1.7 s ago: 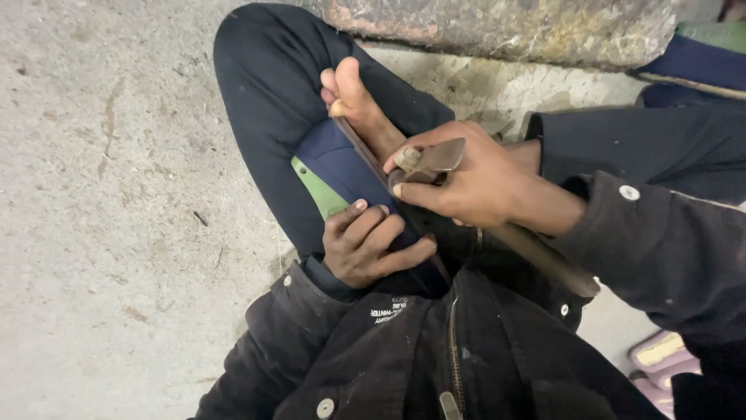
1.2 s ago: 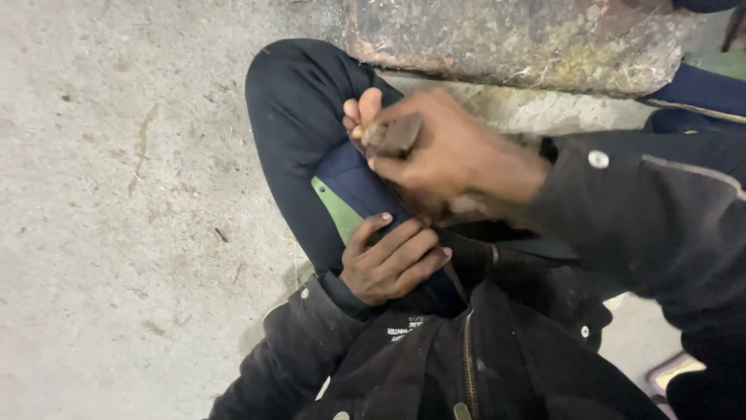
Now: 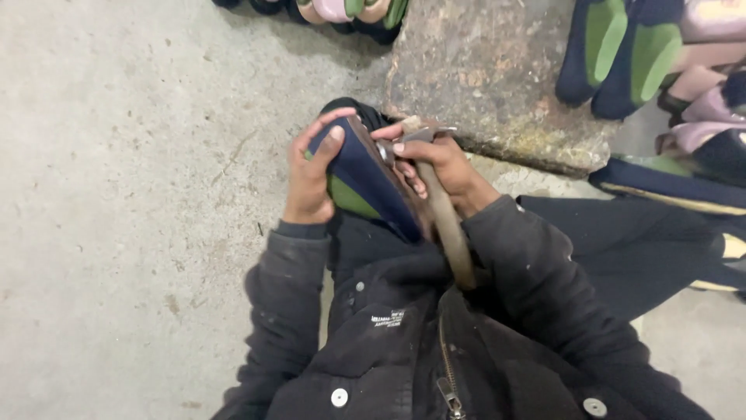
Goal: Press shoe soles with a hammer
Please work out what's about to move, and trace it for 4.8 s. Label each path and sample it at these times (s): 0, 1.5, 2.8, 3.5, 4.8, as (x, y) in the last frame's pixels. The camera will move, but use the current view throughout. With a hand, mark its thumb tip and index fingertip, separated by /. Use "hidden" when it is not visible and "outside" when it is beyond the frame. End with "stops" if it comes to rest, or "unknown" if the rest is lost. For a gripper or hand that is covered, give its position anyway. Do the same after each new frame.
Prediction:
hammer with wooden handle: (437, 198) (494, 213) (469, 187) stops
navy loafer with brown sole: (367, 181) (418, 222) (438, 197) (378, 145) (377, 135)
left hand: (340, 129)/(345, 107) (451, 241)/(430, 209) (434, 295)/(468, 261) (329, 73)/(354, 102) (349, 77)/(378, 80)
right hand: (394, 149)/(377, 138) (469, 226)/(452, 203) (465, 139)/(412, 167) (367, 75)/(365, 105) (342, 175)/(364, 120)

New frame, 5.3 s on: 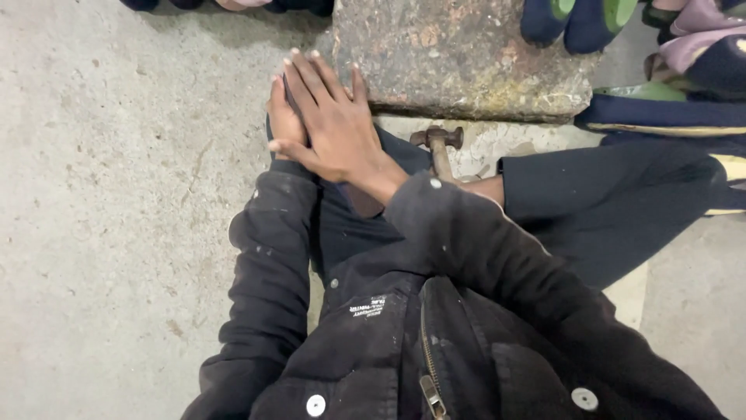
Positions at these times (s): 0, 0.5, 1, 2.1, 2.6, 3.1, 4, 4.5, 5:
navy loafer with brown sole: (330, 140) (339, 142) (338, 144) (335, 140) (332, 151) (339, 150) (337, 147) (344, 137) (449, 56)
left hand: (285, 76)/(329, 71) (288, 84)/(310, 80) (292, 86)/(310, 81) (282, 85)/(316, 89) (281, 85)/(300, 109) (292, 97)/(312, 100) (286, 100)/(312, 91) (303, 67)/(301, 36) (396, 8)/outside
right hand: (269, 143)/(284, 67) (249, 68)/(293, 78) (250, 70)/(295, 84) (300, 228)/(311, 134) (263, 163)/(272, 73) (235, 83)/(291, 90) (292, 213)/(302, 121) (378, 150)/(370, 118) (460, 114)/(470, 61)

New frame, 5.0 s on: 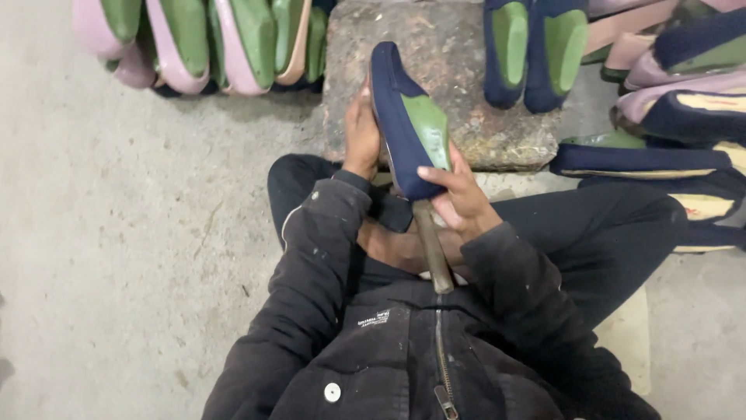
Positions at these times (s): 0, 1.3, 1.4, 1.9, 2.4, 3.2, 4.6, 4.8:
navy loafer with brown sole: (410, 123) (454, 37) (461, 35) stops
left hand: (364, 87)/(377, 68) (445, 101)/(434, 77) (448, 131)/(440, 104) (438, 157)/(441, 136) (440, 160)/(443, 139) (438, 159)/(444, 141) stops
right hand: (420, 171)/(426, 126) (445, 114)/(474, 72) (455, 144)/(472, 110) (459, 168)/(462, 139) (456, 164)/(458, 142) stops

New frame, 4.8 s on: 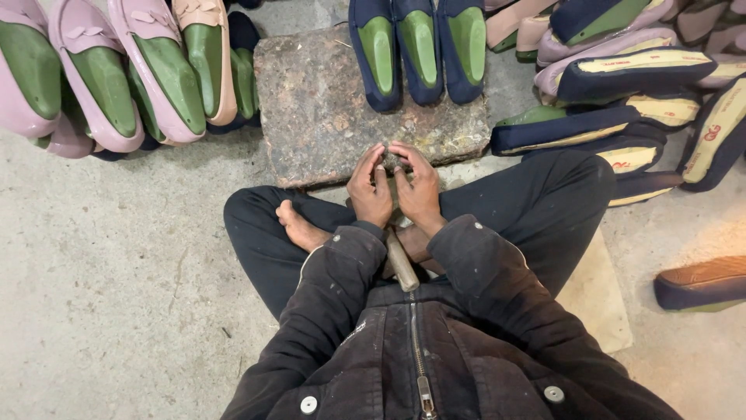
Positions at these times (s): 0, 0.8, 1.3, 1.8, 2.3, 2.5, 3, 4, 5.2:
hammer with wooden handle: (394, 245) (394, 245) (394, 245) (394, 245) (394, 245) (394, 245) (394, 245) (378, 227) (376, 308)
navy loafer with brown sole: (706, 283) (706, 283) (706, 283) (706, 283) (706, 283) (706, 283) (687, 277) (362, 278) (371, 276)
left hand: (376, 165)/(381, 146) (376, 165)/(381, 145) (376, 165)/(380, 145) (464, 144)/(475, 123) (691, 226)/(711, 217) (728, 267)/(736, 261) (702, 274)/(686, 260) (304, 218)/(328, 197) (337, 214)/(341, 218)
right hand: (400, 165)/(389, 146) (399, 164)/(389, 146) (400, 163)/(390, 145) (476, 152)/(479, 124) (701, 233)/(723, 221) (731, 268)/(739, 263) (699, 274)/outside (365, 214)/(370, 174) (391, 315)/(381, 303)

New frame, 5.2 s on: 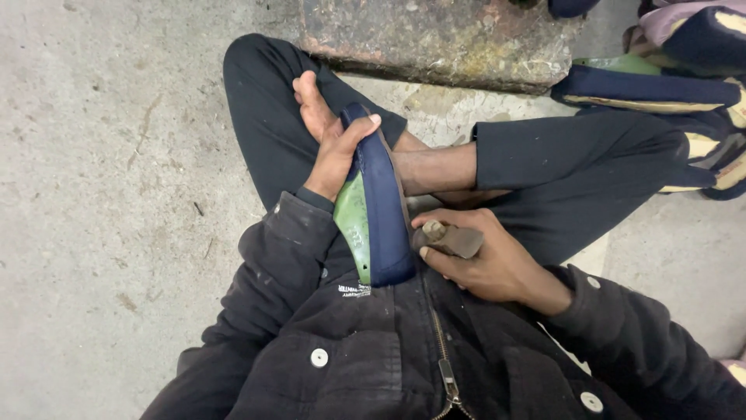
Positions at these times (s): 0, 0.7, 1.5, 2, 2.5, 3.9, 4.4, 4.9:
hammer with wooden handle: (452, 245) (437, 217) (427, 147) (411, 100) (340, 54) (392, 179) (331, 109) (363, 142)
navy loafer with brown sole: (373, 198) (369, 197) (380, 211) (376, 194) (305, 75) (341, 183) (338, 181) (346, 178)
left hand: (375, 118)/(375, 124) (346, 98)/(312, 75) (341, 103)/(315, 84) (366, 94)/(313, 35) (316, 75)/outside (337, 195)/(348, 180) (348, 177)/(348, 182) (316, 147)/(305, 149)
right hand: (422, 249)/(413, 234) (405, 204)/(393, 186) (373, 110)/(367, 99) (352, 59)/(343, 57) outside (349, 173)/(342, 161) (286, 93)/(284, 87) (321, 114)/(316, 112)

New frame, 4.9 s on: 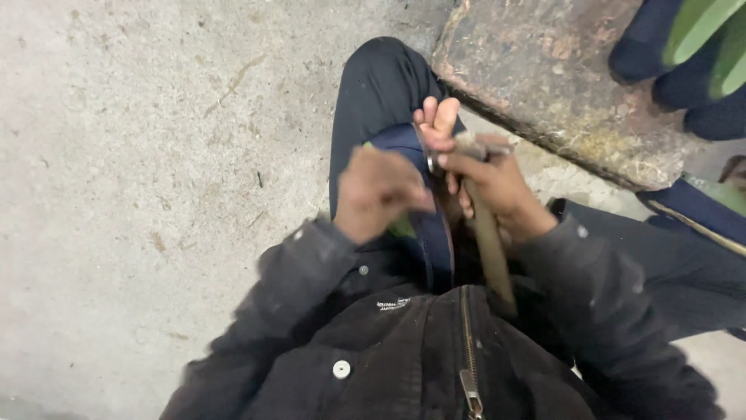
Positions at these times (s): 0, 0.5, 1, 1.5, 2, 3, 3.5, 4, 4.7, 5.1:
hammer with wooden handle: (481, 210) (474, 208) (578, 263) (593, 234) (521, 219) (572, 242) stops
navy loafer with brown sole: (414, 204) (389, 142) (462, 185) (487, 237) (456, 192) (439, 140) (429, 137) (405, 130) (425, 114) (431, 128)
left hand: (434, 197)/(421, 195) (386, 108)/(386, 50) (508, 200)/(492, 143) (524, 259)/(502, 217) (500, 188)/(502, 145) (475, 33)/(462, 39) (436, 12)/(416, 57) (386, 27)/(383, 54) (392, 20)/(445, 11) (368, 19)/outside
right hand: (441, 158)/(433, 150) (441, 115)/(424, 73) (528, 172)/(535, 130) (539, 233)/(532, 203) (494, 183)/(513, 147) (478, 62)/(458, 98) (448, 15)/(433, 69) (392, 35)/(397, 59) (362, 193)/(424, 110) (386, 57)/(401, 34)

